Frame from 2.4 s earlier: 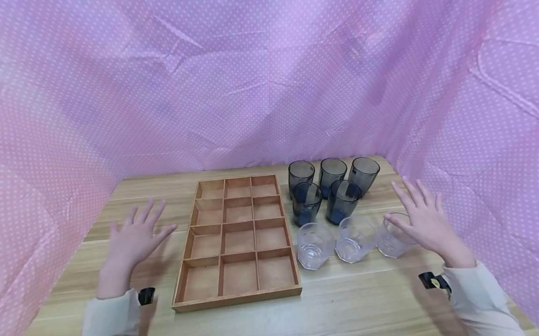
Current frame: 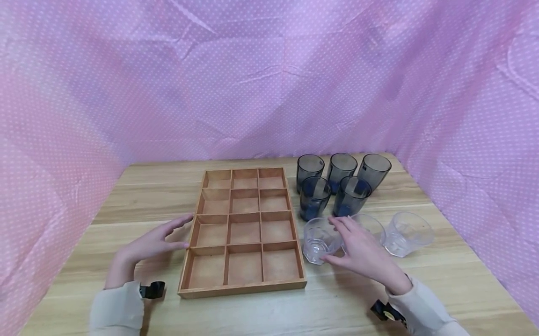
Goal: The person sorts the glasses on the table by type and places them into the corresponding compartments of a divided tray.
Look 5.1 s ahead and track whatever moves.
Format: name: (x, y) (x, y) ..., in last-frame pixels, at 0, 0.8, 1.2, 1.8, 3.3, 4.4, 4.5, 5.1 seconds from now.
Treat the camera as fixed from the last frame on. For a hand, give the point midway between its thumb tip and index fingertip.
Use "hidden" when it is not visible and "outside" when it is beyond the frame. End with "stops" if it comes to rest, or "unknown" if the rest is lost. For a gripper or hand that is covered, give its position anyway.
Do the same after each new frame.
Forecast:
clear faceted glass: (321, 240) (321, 239) (322, 234) (319, 225) (254, 200) (211, 189) (211, 190) (212, 196)
right hand: (323, 238) (323, 237) (324, 233) (320, 224) (253, 198) (207, 182) (207, 184) (210, 195)

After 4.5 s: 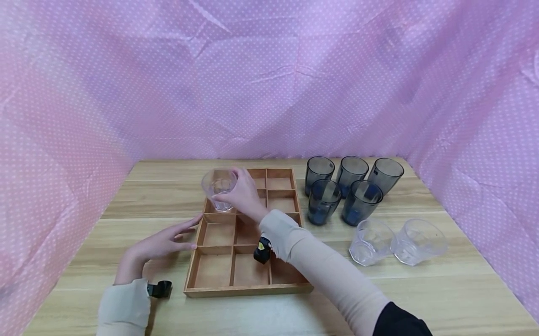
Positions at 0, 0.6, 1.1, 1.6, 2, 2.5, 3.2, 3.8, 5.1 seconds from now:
right hand: (216, 183) (219, 194) (217, 195) (223, 191) (231, 190) (236, 191) (249, 196) (262, 202) (299, 212)

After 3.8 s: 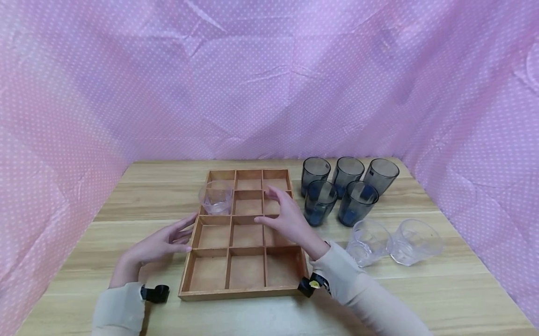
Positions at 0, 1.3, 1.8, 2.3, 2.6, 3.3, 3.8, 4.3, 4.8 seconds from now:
right hand: (257, 203) (294, 213) (313, 218) (346, 217) (362, 217) (381, 224) (382, 234) (379, 240) (375, 243)

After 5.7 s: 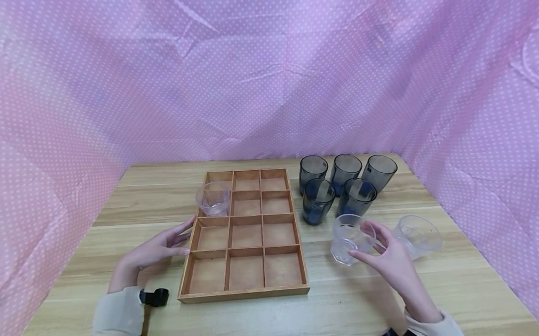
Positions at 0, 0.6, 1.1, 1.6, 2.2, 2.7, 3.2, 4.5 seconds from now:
clear faceted glass: (352, 239) (334, 235) (318, 231) (300, 223) (284, 215) (272, 206) (260, 199) (246, 193)
right hand: (357, 236) (337, 232) (322, 230) (304, 221) (287, 210) (275, 201) (261, 194) (245, 187)

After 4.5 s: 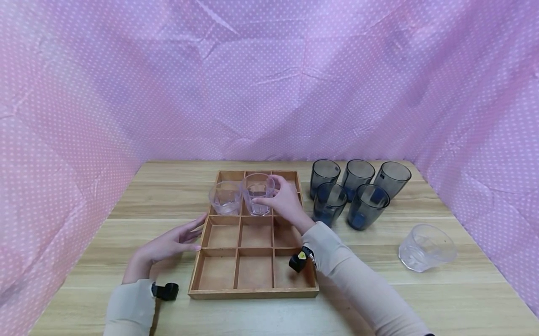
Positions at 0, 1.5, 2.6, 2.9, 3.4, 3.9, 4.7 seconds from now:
right hand: (257, 188) (258, 197) (268, 201) (272, 204) (284, 210) (299, 215) (327, 222)

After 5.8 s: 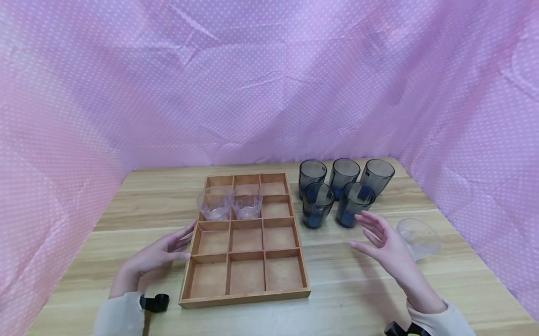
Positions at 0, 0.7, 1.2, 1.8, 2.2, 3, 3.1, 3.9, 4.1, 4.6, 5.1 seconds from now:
clear faceted glass: (417, 239) (417, 239) (417, 239) (417, 239) (417, 239) (413, 240) (412, 240) (407, 239) (404, 238) (389, 238) (373, 239)
right hand: (356, 228) (392, 231) (416, 234) (445, 241) (445, 248) (429, 245) (428, 244) (419, 242) (415, 241) (398, 240) (382, 240)

